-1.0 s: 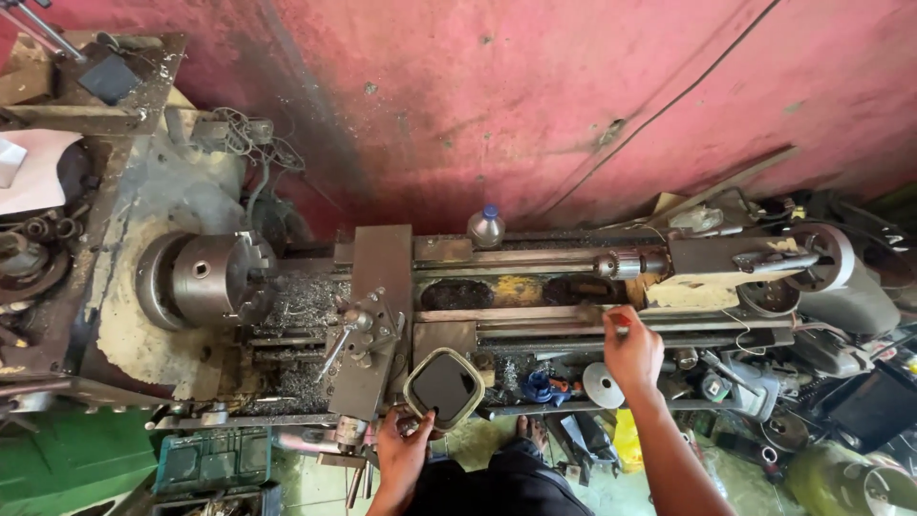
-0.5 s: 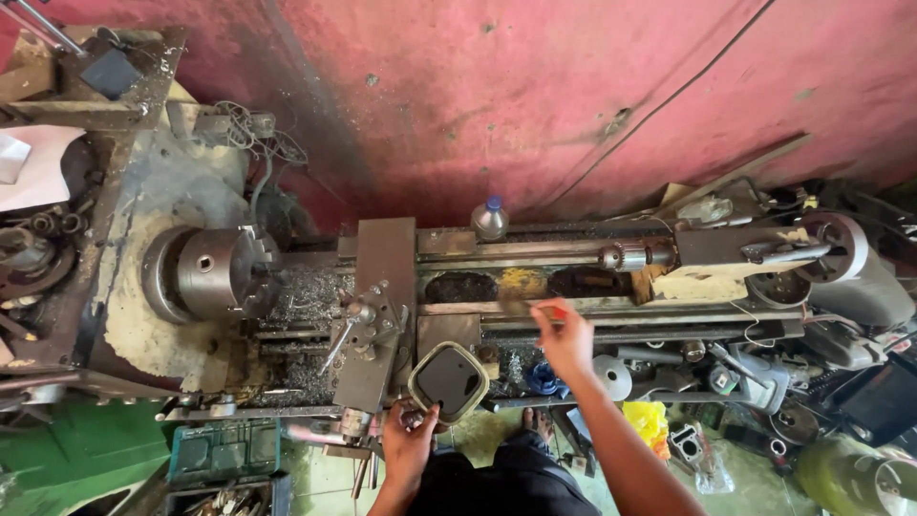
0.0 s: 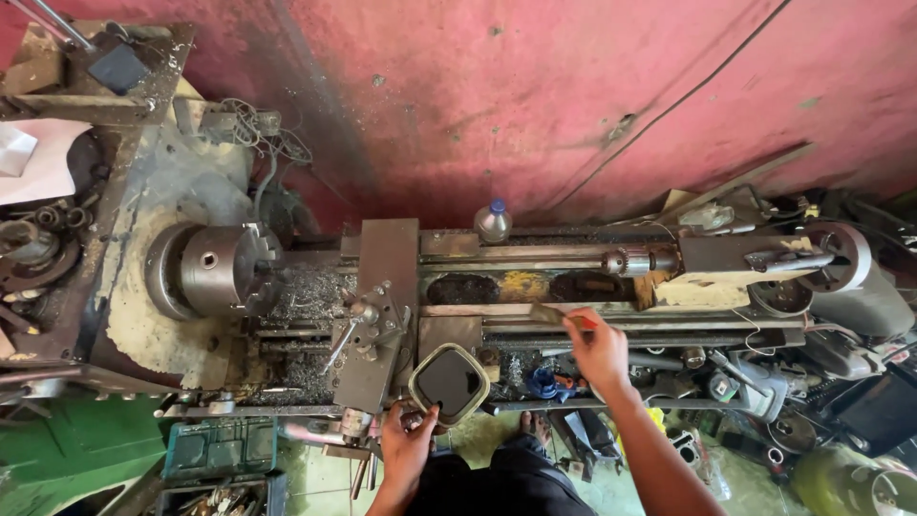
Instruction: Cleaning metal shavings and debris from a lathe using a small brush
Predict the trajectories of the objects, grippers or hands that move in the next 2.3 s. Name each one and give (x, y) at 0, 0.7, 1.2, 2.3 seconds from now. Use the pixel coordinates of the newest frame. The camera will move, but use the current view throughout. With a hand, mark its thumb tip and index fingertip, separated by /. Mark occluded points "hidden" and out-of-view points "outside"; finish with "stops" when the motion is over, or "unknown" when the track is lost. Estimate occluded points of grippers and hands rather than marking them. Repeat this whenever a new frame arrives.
small red-handled brush: (562, 318) (512, 323) (551, 323) (569, 323)
right hand: (570, 326)/(569, 316) (529, 340)/(513, 329) (560, 331)/(544, 324) (579, 339)/(564, 326)

